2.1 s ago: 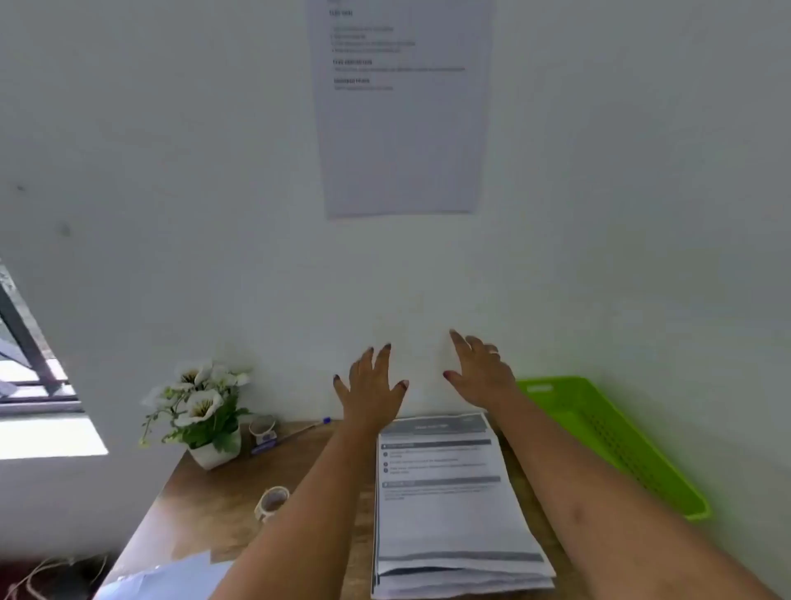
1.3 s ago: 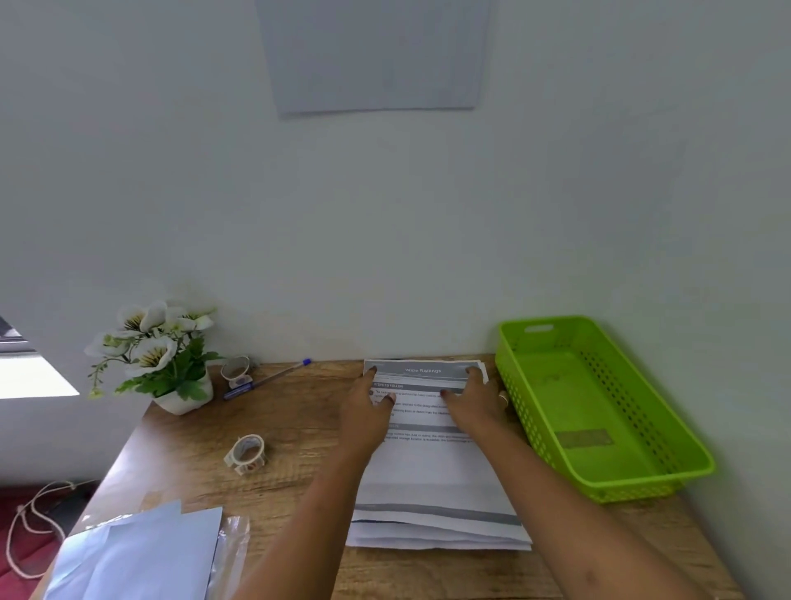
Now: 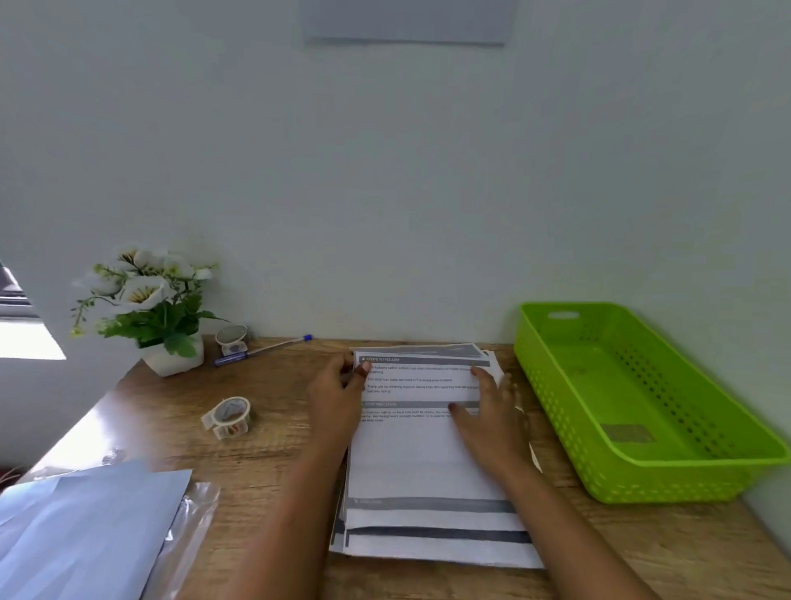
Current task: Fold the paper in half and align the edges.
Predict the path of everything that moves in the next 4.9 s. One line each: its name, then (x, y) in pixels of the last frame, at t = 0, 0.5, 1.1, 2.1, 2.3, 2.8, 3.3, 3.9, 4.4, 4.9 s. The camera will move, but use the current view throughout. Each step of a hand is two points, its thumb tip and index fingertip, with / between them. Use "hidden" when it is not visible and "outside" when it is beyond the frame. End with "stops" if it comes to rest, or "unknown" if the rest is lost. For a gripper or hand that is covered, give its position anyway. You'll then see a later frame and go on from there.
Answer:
printed paper sheet: (423, 435) (430, 470) outside outside outside outside outside outside outside outside
left hand: (367, 363)/(367, 365) (380, 364)/(375, 362) (370, 439)/(368, 413) (430, 482)/(432, 464) (434, 487)/(436, 480) (380, 451)/(387, 444) (403, 472)/(409, 460) (423, 510)/(385, 514) (439, 588)/(383, 548) (426, 564)/(424, 510)
right hand: (453, 397)/(475, 363) (457, 403)/(496, 353) (547, 460)/(559, 402) (492, 492)/(483, 478) (500, 499)/(486, 487) (608, 466)/(596, 449) (533, 476)/(530, 462) (529, 501)/(539, 501) (517, 556)/(534, 552) outside

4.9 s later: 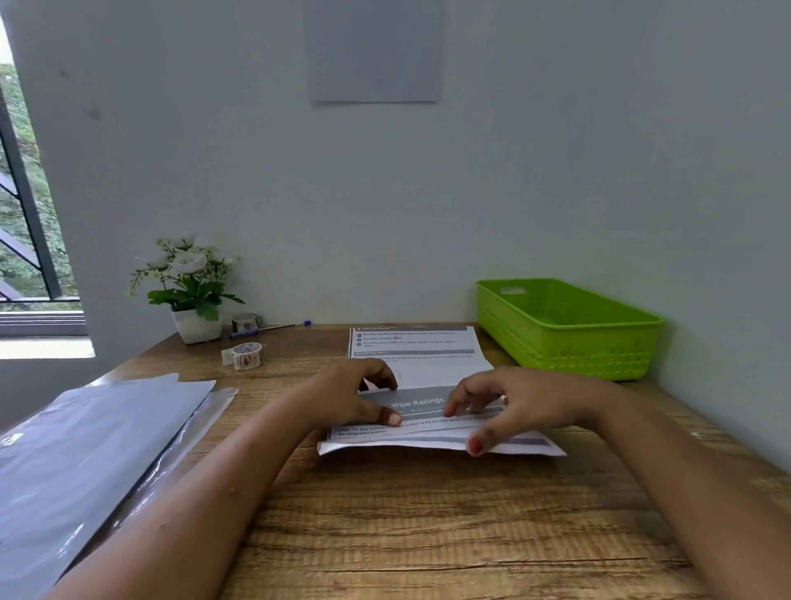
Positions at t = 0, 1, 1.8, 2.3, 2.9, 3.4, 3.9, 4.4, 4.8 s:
printed paper sheet: (435, 418) (434, 344) (418, 359) (420, 374) (472, 359) (469, 361) (457, 335) (452, 348) (462, 383)
left hand: (403, 420)/(401, 387) (369, 303)/(385, 316) (355, 321)/(382, 326) (396, 343)/(402, 354) (390, 318)/(391, 323) (430, 345)/(433, 350) (388, 326)/(396, 328) (402, 347)/(417, 339) (398, 395)/(429, 381)
right hand: (458, 453)/(441, 419) (483, 331)/(488, 338) (496, 364)/(475, 355) (430, 386)/(429, 345) (464, 334)/(464, 342) (455, 339)/(460, 350) (540, 312)/(543, 320) (517, 350)/(476, 336) (477, 416)/(464, 395)

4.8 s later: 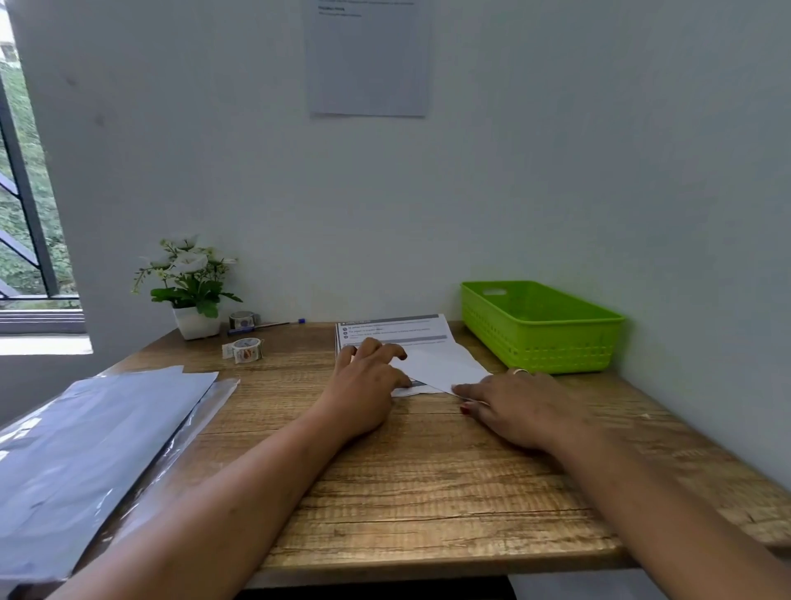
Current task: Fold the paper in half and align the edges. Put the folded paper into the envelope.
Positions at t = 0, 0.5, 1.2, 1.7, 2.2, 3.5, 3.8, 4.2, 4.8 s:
printed paper sheet: (445, 371) (468, 380) stops
white envelope: (109, 445) (109, 445) (156, 446) (304, 320) (343, 380) (334, 380) (333, 380) (335, 369) (340, 360)
patterned tape roll: (246, 350) (246, 350) (246, 350) (246, 350) (246, 350) (246, 350) (253, 348) (342, 323) (416, 413)
left hand: (388, 384)/(416, 372) (260, 348)/(269, 339) (125, 393)/(126, 357) (266, 308)/(271, 286) (342, 374)/(340, 344) (317, 396)/(327, 370) (314, 398)/(326, 370) (324, 392)/(335, 375) (352, 375)/(356, 370)
right hand: (458, 401)/(447, 384) (291, 396)/(292, 368) (119, 435)/(166, 384) (316, 362)/(325, 304) (370, 403)/(358, 372) (280, 342)/(247, 338) (263, 348)/(256, 345) (340, 324)/(342, 322) (444, 397)/(424, 386)

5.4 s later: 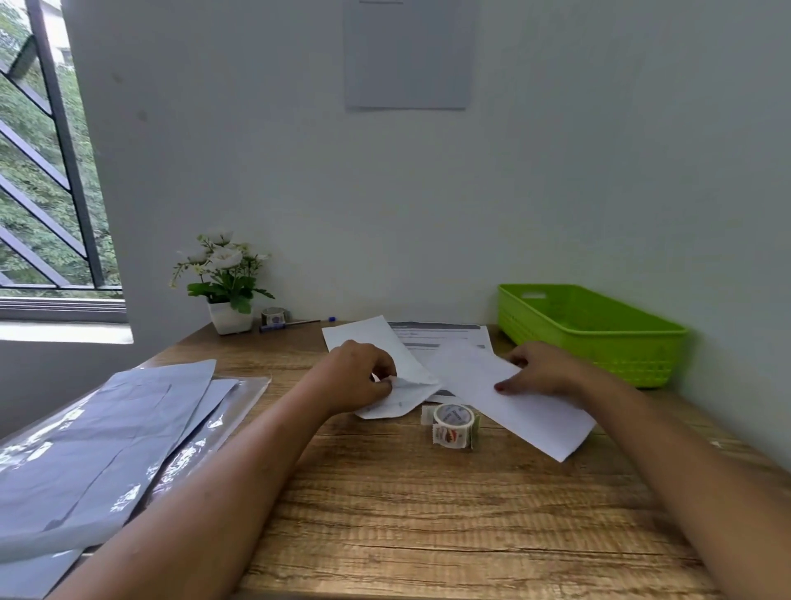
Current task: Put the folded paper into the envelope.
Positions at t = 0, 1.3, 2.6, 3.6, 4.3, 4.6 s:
printed paper sheet: (509, 396) (493, 380) (429, 363) (451, 362) hidden hidden
white envelope: (377, 362) (378, 352) (373, 346) (435, 359) (414, 363) (413, 365)
left hand: (388, 378)/(397, 376) (421, 361)/(427, 353) (410, 334)/(414, 330) (434, 358)/(437, 353) (424, 401)/(429, 401) (420, 413)/(417, 408)
right hand: (492, 389)/(501, 372) (473, 368)/(461, 370) (453, 373)/(452, 364) (465, 372)/(467, 353) (466, 409)/(457, 402) (457, 403)/(457, 406)

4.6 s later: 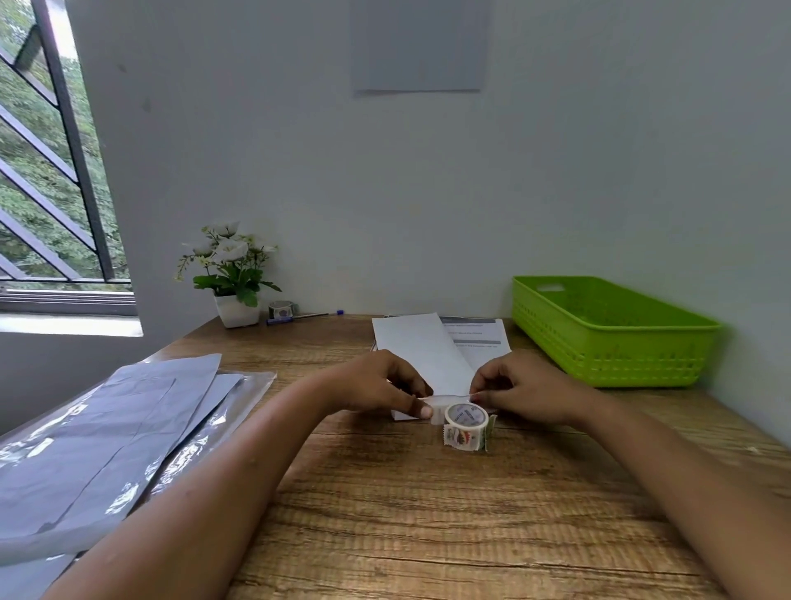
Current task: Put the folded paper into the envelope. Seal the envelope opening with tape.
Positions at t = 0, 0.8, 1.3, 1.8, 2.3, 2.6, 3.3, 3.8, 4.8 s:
white envelope: (423, 361) (421, 361) (428, 364) (428, 360) (428, 360) (428, 360) (422, 366) (430, 353) (445, 348)
patterned tape roll: (466, 426) (466, 426) (466, 426) (462, 422) (448, 422) (438, 412) (322, 386) stops
small green tape piece: hidden hidden (488, 435) (493, 426) (495, 389) (488, 379) (451, 367) (458, 328) (472, 297)
left hand: (430, 413)/(427, 407) (409, 401)/(438, 400) (447, 397)/(462, 378) (484, 453)/(483, 400) (459, 448)/(474, 406) (447, 435)/(453, 396) (396, 393)/(391, 369) (425, 364)/(418, 380) (429, 323)/(433, 324)
right hand: (469, 401)/(469, 404) (466, 402)/(474, 392) (513, 431)/(492, 402) (491, 427)/(483, 416) (488, 387)/(490, 391) (486, 375)/(482, 371) (457, 393)/(439, 374) (466, 365)/(444, 334) (466, 344)/(454, 302)

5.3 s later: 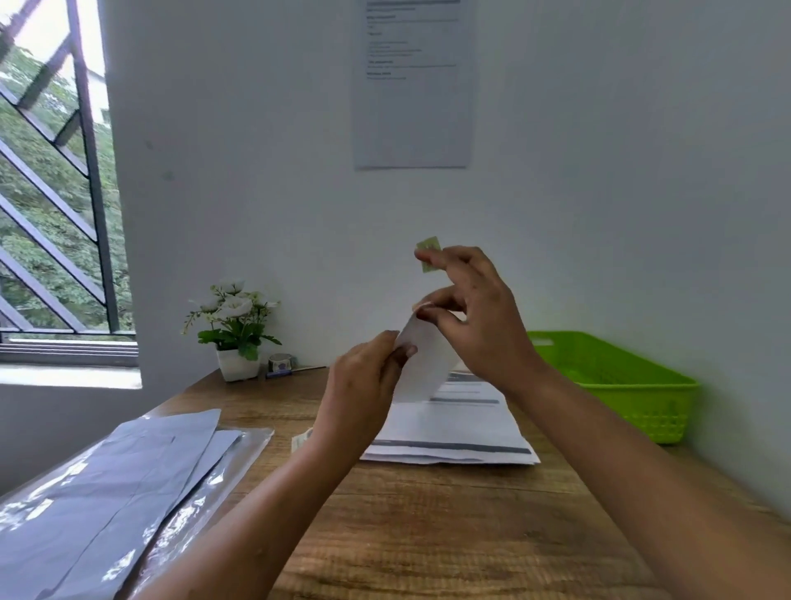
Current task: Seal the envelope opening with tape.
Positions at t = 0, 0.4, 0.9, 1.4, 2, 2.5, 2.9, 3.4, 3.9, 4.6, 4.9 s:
white envelope: (424, 356) (446, 369) (440, 370) (441, 432) (451, 456) stops
small green tape piece: (429, 254) (471, 246) (495, 325) (513, 387) (517, 423) (513, 424) (512, 426) (501, 418) (497, 433) (502, 430) (504, 431)
left hand: (400, 344)/(404, 362) (348, 324)/(369, 334) (333, 351)/(346, 358) (366, 425)/(363, 369) (356, 450)/(377, 419) (373, 473)/(385, 446) (462, 437)/(486, 433) (490, 430)/(495, 427) (502, 430)/(495, 437) (495, 433)/(490, 416) (494, 431)/(498, 419)
right hand: (423, 307)/(413, 254) (447, 282)/(463, 247) (515, 358)/(513, 325) (514, 436)/(506, 385) (535, 426)/(511, 423) (524, 427)/(521, 420) (513, 425)/(523, 425) (508, 422)/(510, 419) (495, 420)/(498, 422) (511, 423)/(508, 425) (512, 424)/(509, 425)

